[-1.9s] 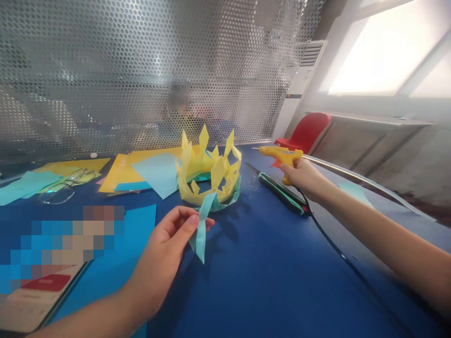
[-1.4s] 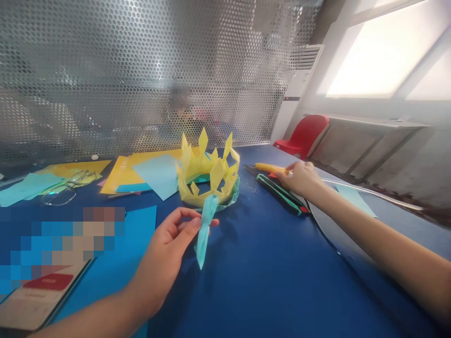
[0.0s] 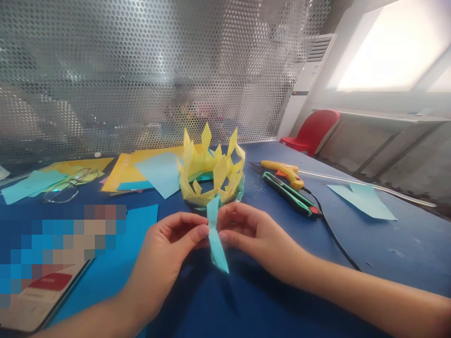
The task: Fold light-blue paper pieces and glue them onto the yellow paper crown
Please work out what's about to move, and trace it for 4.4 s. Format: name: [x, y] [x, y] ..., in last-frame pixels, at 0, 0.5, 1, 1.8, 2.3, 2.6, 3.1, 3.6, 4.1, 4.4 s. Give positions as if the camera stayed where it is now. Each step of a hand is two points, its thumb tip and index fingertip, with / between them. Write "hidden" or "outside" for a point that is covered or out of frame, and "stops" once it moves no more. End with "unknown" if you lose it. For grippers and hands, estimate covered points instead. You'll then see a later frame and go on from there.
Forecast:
folded light-blue paper piece: [214, 235] [220, 238] [221, 242] [222, 247] [222, 247] [225, 246] [226, 249] [226, 248] stops
left hand: [214, 221]/[209, 224] [213, 234]/[215, 238] [218, 238]/[219, 246] [216, 245]/[205, 229] [220, 246]/[224, 237] [221, 248]/[225, 235] [221, 248]/[227, 244] [222, 247]/[224, 236] [222, 247]/[226, 237] [222, 245]/[226, 231]
right hand: [215, 238]/[217, 223] [221, 238]/[220, 222] [223, 242]/[222, 227] [224, 244]/[230, 230] [226, 263]/[227, 235] [231, 249]/[230, 235] [228, 253]/[233, 242] [224, 246]/[225, 244] [224, 241]/[223, 245] [224, 239]/[231, 232]

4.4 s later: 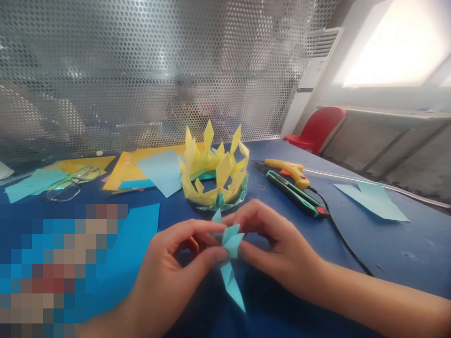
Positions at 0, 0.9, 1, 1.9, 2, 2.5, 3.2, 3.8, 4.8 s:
left hand: [225, 247]/[230, 233] [228, 246]/[216, 240] [227, 247]/[214, 241] [224, 251]/[225, 247] [222, 251]/[225, 248] [222, 246]/[232, 239] [220, 244]/[234, 247] [219, 249]/[231, 258] [214, 244]/[229, 251]
right hand: [228, 241]/[235, 234] [240, 251]/[249, 260] [240, 253]/[251, 261] [236, 252]/[253, 257] [236, 249]/[253, 256] [232, 241]/[243, 245] [226, 244]/[230, 238] [227, 249]/[240, 255] [229, 245]/[232, 249]

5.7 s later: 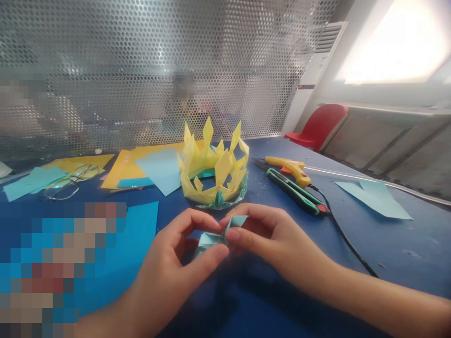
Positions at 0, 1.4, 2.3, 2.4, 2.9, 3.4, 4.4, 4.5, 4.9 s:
folded light-blue paper piece: [221, 236] [217, 240] [212, 246] [209, 245] [211, 232] [218, 222] [215, 222] stops
left hand: [224, 240]/[219, 233] [225, 241]/[217, 242] [230, 253]/[217, 238] [225, 244]/[205, 221] [208, 237]/[210, 251] [217, 237]/[224, 244] [222, 242]/[225, 252] [221, 243]/[225, 253] [221, 239]/[222, 250]
right hand: [221, 233]/[226, 232] [221, 249]/[224, 244] [221, 248]/[221, 244] [220, 247]/[222, 249] [219, 237]/[221, 244] [219, 249]/[225, 245] [213, 244]/[225, 244] [215, 240]/[225, 241] [218, 237]/[219, 243]

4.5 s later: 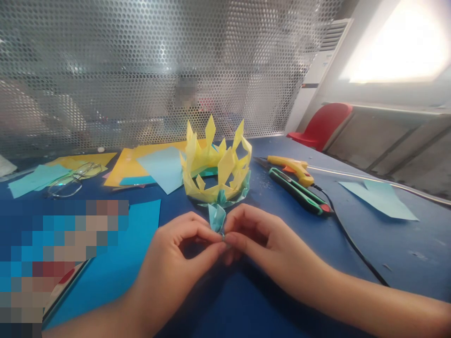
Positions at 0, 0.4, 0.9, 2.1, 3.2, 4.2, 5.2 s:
left hand: [224, 241]/[228, 252] [224, 237]/[225, 248] [224, 237]/[225, 238] [229, 232]/[220, 239] [226, 235]/[216, 246] [221, 229]/[207, 253] [227, 233]/[218, 240]
right hand: [218, 239]/[228, 240] [221, 235]/[222, 242] [227, 234]/[222, 233] [231, 240]/[225, 231] [243, 239]/[226, 241] [234, 251]/[220, 248] [231, 240]/[220, 244]

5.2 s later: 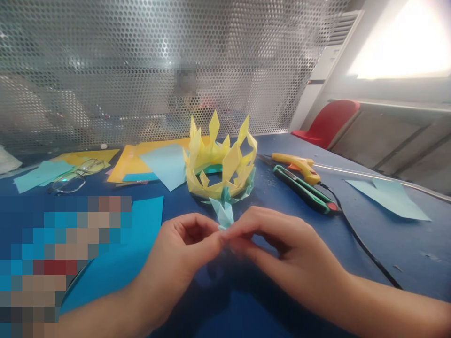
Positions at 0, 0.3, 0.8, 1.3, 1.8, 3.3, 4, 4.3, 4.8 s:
folded light-blue paper piece: [224, 218] [224, 221] [228, 224] [224, 216] [231, 222] [220, 226] [223, 227] [222, 227] [228, 230]
left hand: [233, 231]/[223, 238] [233, 232]/[222, 241] [234, 242]/[226, 248] [233, 228]/[228, 228] [229, 241]/[229, 224] [212, 245]/[197, 264] [213, 247]/[196, 263] [212, 247]/[194, 263] [216, 246]/[204, 262]
right hand: [237, 237]/[225, 242] [239, 241]/[231, 240] [226, 255]/[243, 233] [238, 241]/[224, 241] [235, 244]/[237, 246] [256, 258]/[226, 250] [261, 264]/[223, 252] [258, 263]/[224, 252] [258, 253]/[229, 241]

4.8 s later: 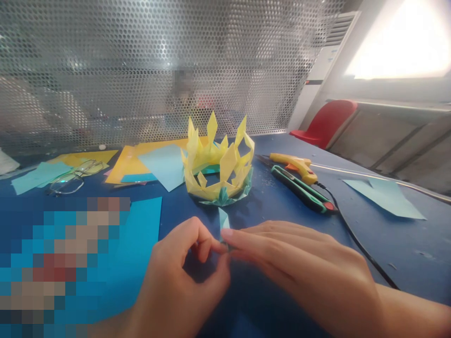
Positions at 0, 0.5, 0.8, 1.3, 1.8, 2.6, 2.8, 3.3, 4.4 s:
folded light-blue paper piece: [225, 230] [223, 230] [222, 229] [226, 234] [231, 238] [230, 237] [232, 247] [232, 241] [222, 241]
left hand: [213, 246]/[201, 262] [213, 250]/[203, 266] [217, 248]/[213, 257] [218, 253]/[222, 250] [232, 259]/[226, 212] [226, 225]/[231, 208] [225, 226]/[238, 218] [225, 227]/[240, 235] [231, 243]/[219, 243]
right hand: [253, 253]/[225, 241] [251, 254]/[222, 244] [240, 249]/[221, 239] [249, 249]/[231, 265] [241, 222]/[256, 227] [241, 232]/[230, 226] [245, 249]/[238, 259] [232, 241]/[239, 241] [226, 241]/[231, 238]

